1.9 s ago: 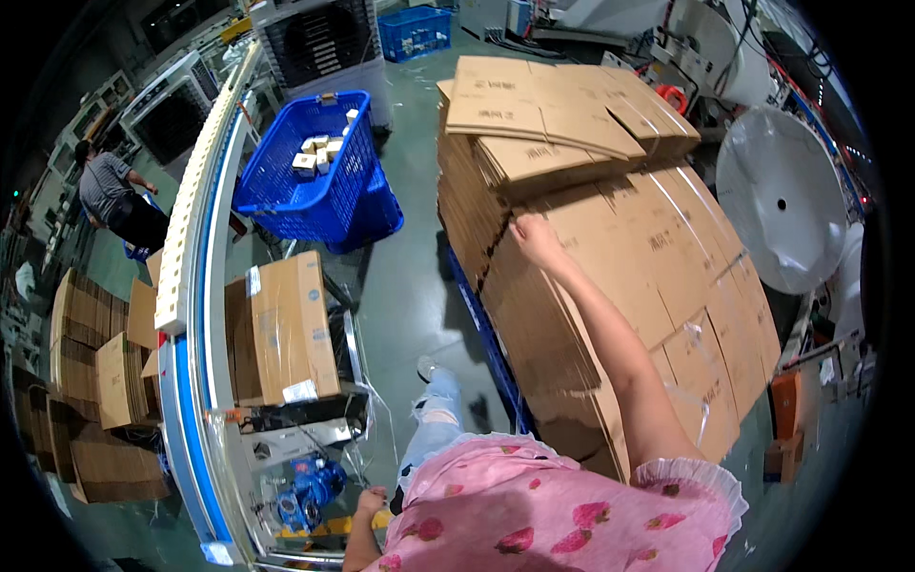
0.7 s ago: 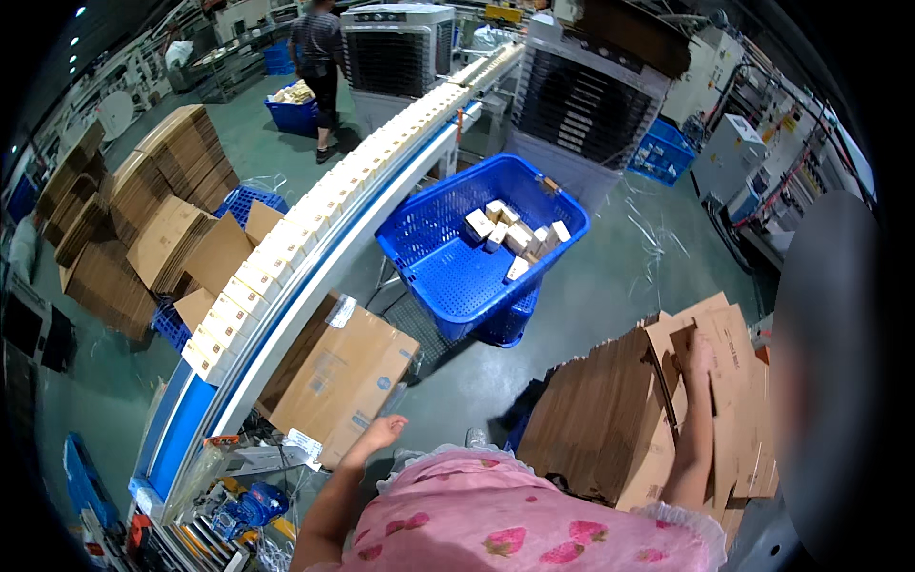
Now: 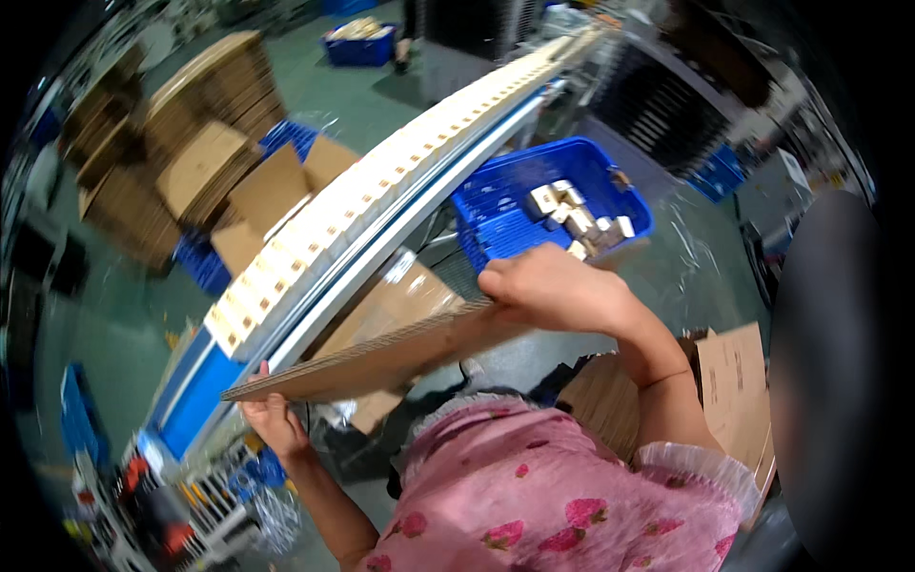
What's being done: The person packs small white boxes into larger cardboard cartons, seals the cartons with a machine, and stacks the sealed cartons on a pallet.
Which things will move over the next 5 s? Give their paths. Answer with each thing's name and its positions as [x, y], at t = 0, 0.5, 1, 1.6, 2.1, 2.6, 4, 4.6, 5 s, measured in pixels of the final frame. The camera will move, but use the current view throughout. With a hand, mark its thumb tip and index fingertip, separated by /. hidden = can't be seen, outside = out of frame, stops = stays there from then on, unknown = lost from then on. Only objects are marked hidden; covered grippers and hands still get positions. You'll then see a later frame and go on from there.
brown cardboard carton: [415, 350] [393, 285] [392, 294] [389, 363] [398, 351] [368, 411] [406, 322] [403, 331] [403, 331]
bunch of small white boxes: hidden hidden hidden hidden hidden hidden hidden [314, 274] [289, 290]
left hand: [272, 386]/[258, 371] [349, 332]/[338, 297] [364, 397]/[369, 396] [471, 405]/[466, 384] [418, 369]/[401, 358] [308, 453]/[303, 448] [324, 343]/[310, 328] [282, 290]/[262, 300] [266, 304]/[254, 304]
right hand: [513, 305]/[506, 292] [398, 244]/[409, 247] [433, 212]/[427, 205] [454, 361]/[447, 359] [431, 327]/[430, 325] [407, 349]/[418, 343] [429, 268]/[433, 267] [344, 237]/[352, 222] [302, 259]/[316, 244]

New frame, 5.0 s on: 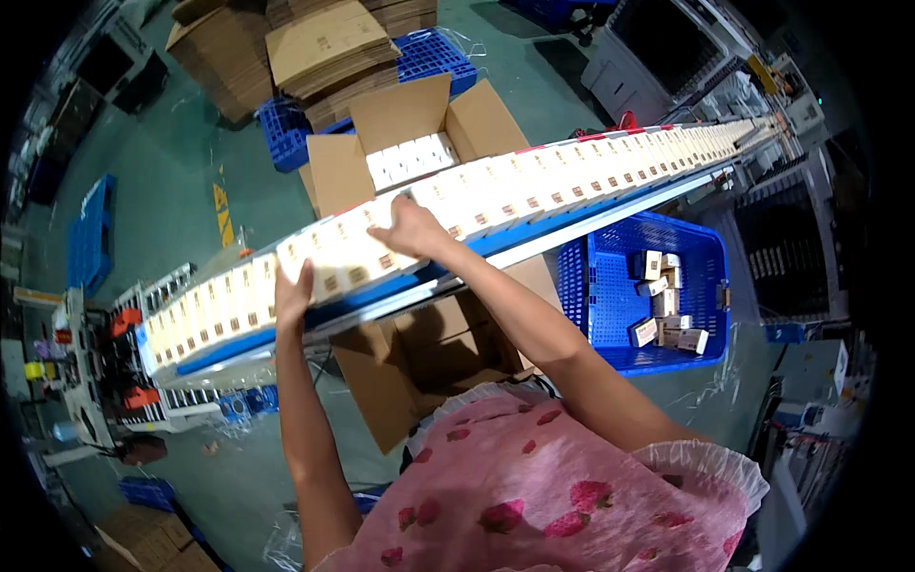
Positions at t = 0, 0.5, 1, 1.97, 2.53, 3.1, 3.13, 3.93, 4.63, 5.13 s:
brown cardboard carton: [443, 350] [443, 350] [443, 350] [443, 350] [466, 348] [474, 347] stops
bunch of small white boxes: [346, 255] [439, 207] [408, 231] [460, 366] [465, 354] [465, 354] [465, 354] [465, 354] hidden hidden
bunch of small white boxes: hidden hidden hidden [504, 198] [504, 198] [418, 230] [412, 231] [487, 196] [474, 375] [468, 361]
left hand: [313, 260]/[300, 247] [371, 235]/[365, 216] [300, 296]/[299, 281] [421, 371]/[415, 354] [417, 370]/[407, 374] [392, 239]/[363, 235] [384, 242]/[354, 237] [432, 205]/[437, 207] [412, 407]/[407, 397] [422, 347]/[407, 344]
right hand: [375, 233]/[399, 215] [514, 160]/[492, 166] [511, 178]/[484, 189] [490, 336]/[490, 333] [535, 320]/[540, 318] [469, 192]/[481, 187] [463, 202]/[476, 195] [582, 148]/[554, 153] [535, 323]/[522, 311] [489, 319]/[492, 311]

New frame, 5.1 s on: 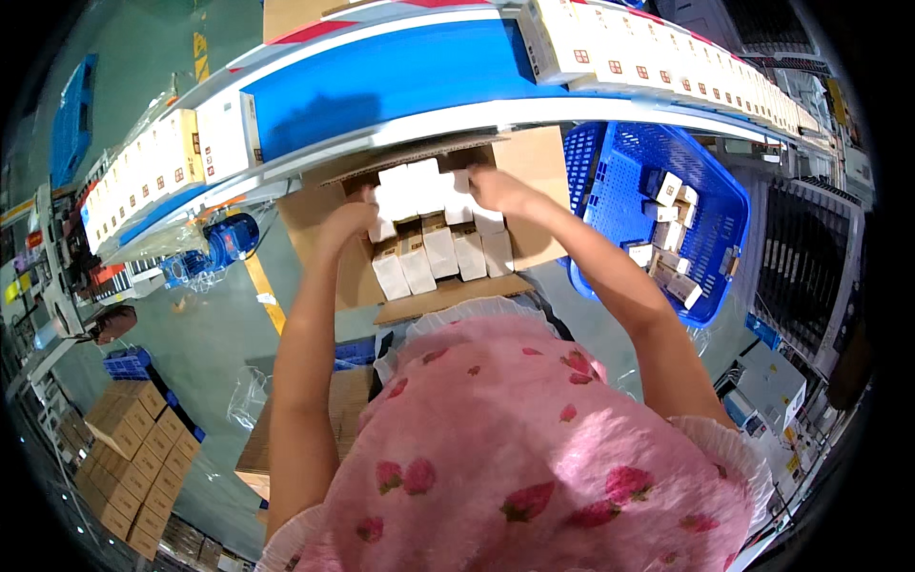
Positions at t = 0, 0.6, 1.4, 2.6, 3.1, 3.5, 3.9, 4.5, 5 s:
bunch of small white boxes: hidden hidden [435, 207] [423, 193] stops
bunch of small white boxes: [436, 229] [443, 260] [442, 263] [443, 266] [421, 261] [426, 258] [427, 254] [432, 258] [431, 263]
small white box: [496, 250] [501, 266] [501, 266] [495, 258] [471, 233] [552, 159] outside hidden hidden
small white box: hidden hidden hidden hidden hidden hidden [663, 54] [584, 47] [518, 238]
left hand: [384, 204]/[371, 198] [416, 213]/[404, 205] [398, 168]/[402, 146] [466, 266]/[472, 241] [452, 261]/[460, 237] [450, 253]/[458, 230] [446, 256]/[454, 233] [451, 254]/[459, 231] [457, 258]/[472, 238]
right hand: [468, 187]/[475, 178] [451, 195]/[450, 184] [429, 162]/[426, 156] [509, 261]/[517, 257] [473, 255]/[477, 242] [619, 161]/[620, 142] [653, 37]/[661, 37] [564, 49]/[568, 45] [531, 242]/[543, 241]

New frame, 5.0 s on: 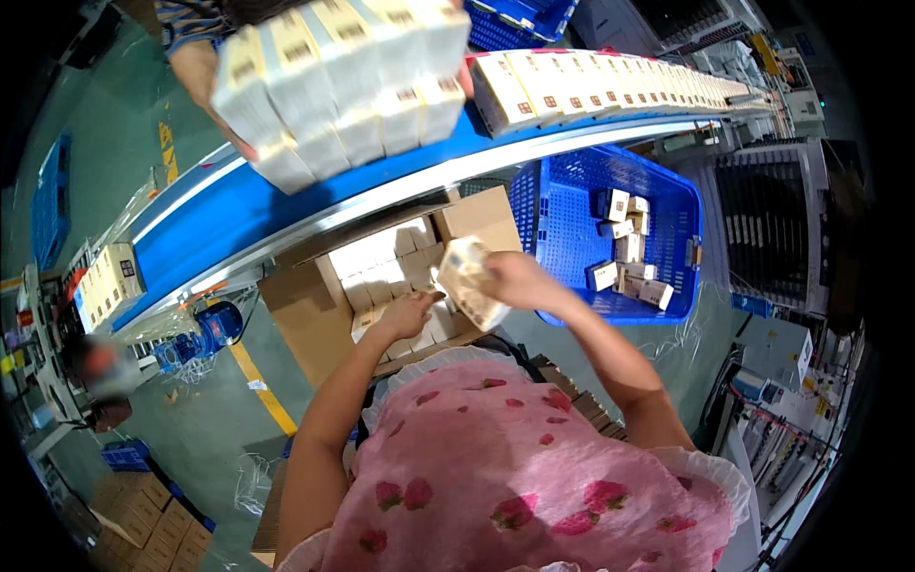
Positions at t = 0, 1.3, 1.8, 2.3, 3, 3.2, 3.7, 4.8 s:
brown cardboard carton: [393, 290] [393, 290] [393, 290] [393, 290] [393, 290] [393, 290] [393, 290] [379, 303]
bunch of small white boxes: [540, 89] [460, 62] [552, 76] [468, 144] [401, 305] [401, 287] [397, 274] hidden
small white box: [473, 283] [497, 288] hidden hidden hidden hidden hidden hidden
left hand: [428, 317]/[438, 295] [394, 92]/[374, 79] [484, 77]/[483, 75] [296, 196]/[304, 184] [343, 299]/[352, 301] [334, 300]/[341, 299] [381, 283]/[381, 260] [274, 306]/[261, 295]
right hand: [488, 285]/[500, 281] [496, 79]/[511, 69] [614, 60]/[589, 61] [581, 112]/[546, 84] [443, 255]/[454, 280] [461, 238]/[465, 255] [444, 276]/[453, 277] [418, 325]/[413, 315]

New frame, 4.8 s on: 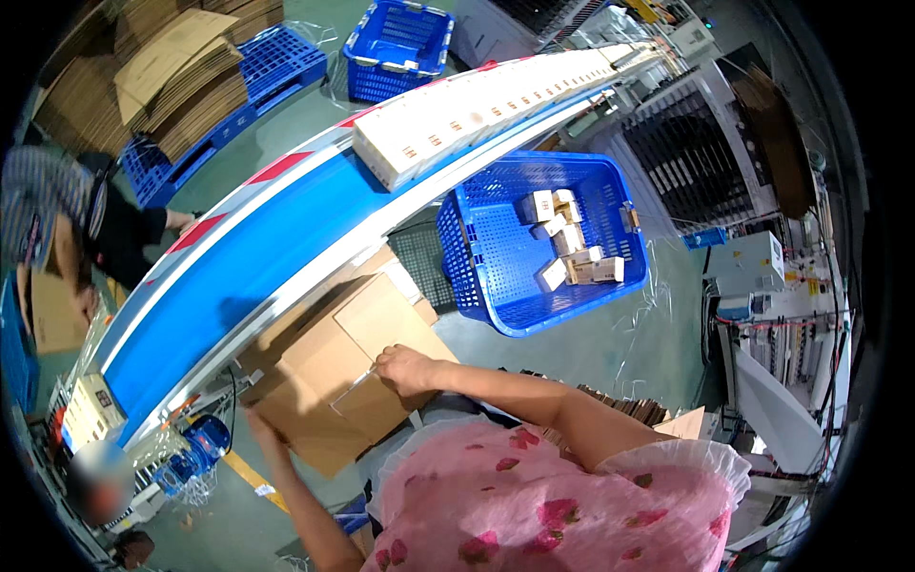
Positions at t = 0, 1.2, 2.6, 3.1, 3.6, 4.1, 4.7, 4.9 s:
brown cardboard carton: [350, 375] [358, 365] [343, 364] [330, 386] [360, 396] [273, 549] [117, 452] [103, 447]
pair of small white boxes: [393, 147] [329, 179] [225, 253] [225, 253] [225, 253] [225, 253] hidden hidden
left hand: [253, 406]/[238, 399] [313, 364]/[292, 365] [295, 368]/[285, 377] [262, 373]/[253, 367] [273, 388]/[279, 384] [217, 570]/[224, 558] [76, 458]/[74, 457] [92, 451]/[82, 446]
right hand: [395, 383]/[386, 376] [375, 166]/[371, 162] [435, 255]/[443, 250] [401, 322]/[391, 329] [435, 368]/[415, 370] [278, 497]/[279, 507] [138, 429]/[144, 435] [111, 421]/[120, 426]

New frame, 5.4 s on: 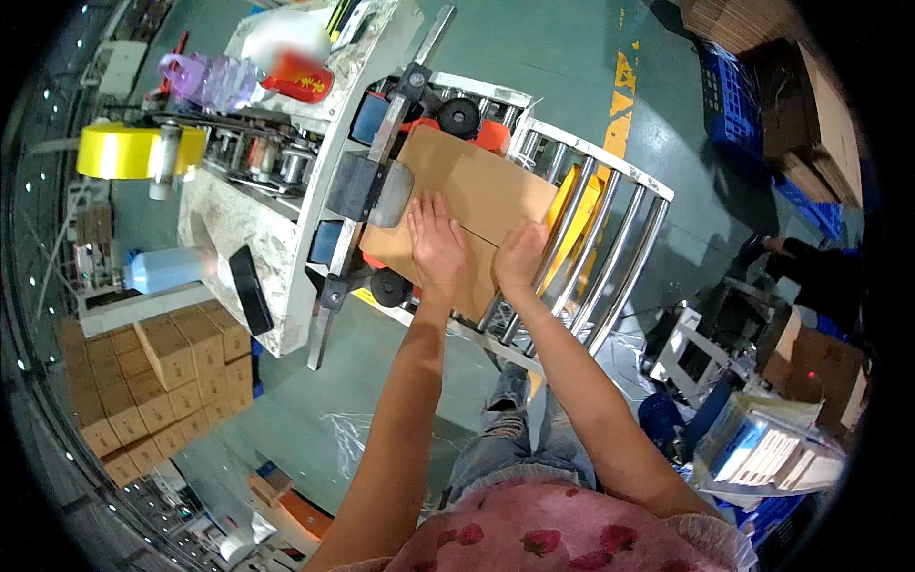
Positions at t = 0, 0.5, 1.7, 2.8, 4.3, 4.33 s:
brown cardboard carton: [457, 222] [420, 178] hidden hidden hidden hidden
brown cardboard carton: hidden hidden outside hidden [764, 552] [764, 550]
left hand: [460, 223]/[441, 196] [503, 349]/[505, 338] [614, 429]/[613, 422] [756, 550]/[766, 543] [731, 538]/[735, 538] [735, 534]/[737, 534]
right hand: [521, 224]/[522, 231] [591, 381]/[590, 379] outside unknown

